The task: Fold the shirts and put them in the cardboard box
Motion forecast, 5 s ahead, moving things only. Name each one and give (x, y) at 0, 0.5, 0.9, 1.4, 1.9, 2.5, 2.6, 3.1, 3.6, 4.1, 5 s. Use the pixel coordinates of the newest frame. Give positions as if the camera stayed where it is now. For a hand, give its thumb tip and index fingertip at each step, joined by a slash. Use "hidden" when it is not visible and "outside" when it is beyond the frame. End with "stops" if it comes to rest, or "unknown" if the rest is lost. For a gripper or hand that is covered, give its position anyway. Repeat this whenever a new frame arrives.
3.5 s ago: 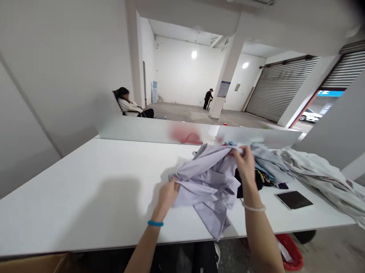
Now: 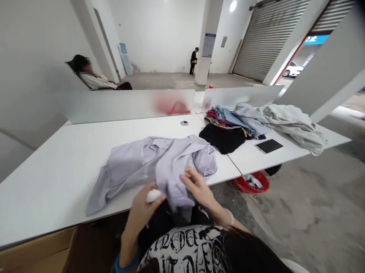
lavender striped button-up shirt: (157, 168) (140, 166) (141, 169) (154, 167) (161, 166) (160, 165) (157, 164) (163, 158) (156, 170) (159, 174) (157, 175)
right hand: (182, 178)/(179, 178) (203, 159)/(202, 147) (213, 150)/(209, 149) (202, 154)/(200, 153) (214, 134)/(208, 133) (187, 164)/(184, 149) (189, 161)/(189, 158) (213, 124)/(208, 127) (196, 157)/(197, 134) (218, 146)/(213, 139) (192, 173)/(180, 171)

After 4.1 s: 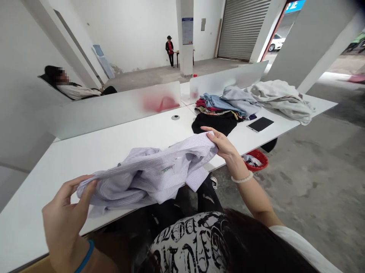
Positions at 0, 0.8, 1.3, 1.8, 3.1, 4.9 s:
lavender striped button-up shirt: (153, 173) (153, 174) (153, 179) (164, 178) (158, 171) (159, 167)
left hand: (94, 181)/(90, 178) (107, 161)/(100, 162) (90, 218)/(114, 201) unknown
right hand: (206, 134)/(201, 129) (188, 165)/(176, 166) (189, 160)/(191, 161) (188, 180)/(190, 184) (166, 146)/(166, 144) (156, 133)/(158, 128)

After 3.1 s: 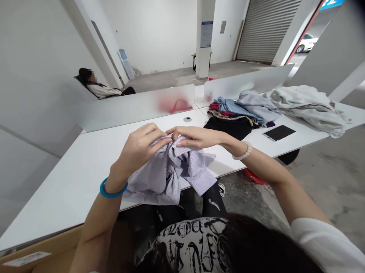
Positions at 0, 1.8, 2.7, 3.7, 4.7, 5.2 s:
left hand: (170, 140)/(168, 142) (151, 181)/(150, 175) (137, 182)/(134, 178) (36, 182)/(24, 180) (141, 195)/(142, 184) (137, 196)/(134, 188)
right hand: (177, 145)/(177, 144) (168, 132)/(170, 128) (152, 148)/(148, 146) (165, 148)/(160, 145) (223, 184)/(220, 183) (251, 143)/(257, 147)

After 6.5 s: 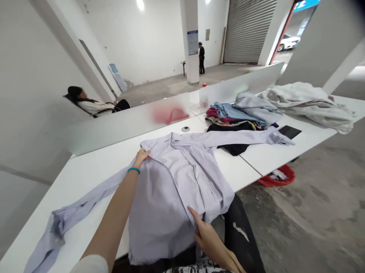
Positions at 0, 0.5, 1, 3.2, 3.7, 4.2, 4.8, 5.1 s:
lavender striped button-up shirt: (174, 190) (172, 193) (170, 187) (170, 189) (166, 185) (166, 185) (167, 182) (167, 177)
left hand: (151, 148)/(151, 152) (158, 151)/(159, 152) (153, 151)/(151, 148) (165, 141)/(164, 142) unknown
right hand: (198, 239)/(190, 209) (207, 250)/(196, 223) (210, 227)/(206, 213) (216, 235)/(216, 229) (189, 246)/(191, 229) unknown

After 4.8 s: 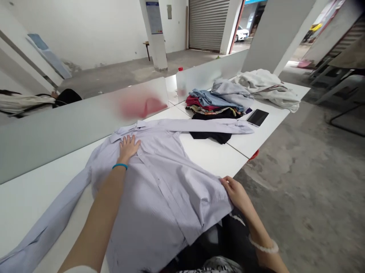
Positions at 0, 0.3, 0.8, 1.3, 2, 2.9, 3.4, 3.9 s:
lavender striped button-up shirt: (157, 188) (156, 182) (154, 188) (150, 193) (149, 194) (149, 196) (146, 196) (144, 185)
left hand: (140, 140)/(134, 135) (137, 140)/(135, 134) (139, 261)/(135, 231) outside/(117, 263) outside/(114, 272) outside (134, 257)/(131, 235) (160, 199)/(155, 186)
right hand: (220, 179)/(224, 188) (219, 184)/(219, 183) (223, 186)/(218, 180) (222, 206)/(213, 186) (230, 200)/(216, 184) (233, 202)/(219, 184) (232, 210)/(220, 195) (245, 130)/(246, 127)

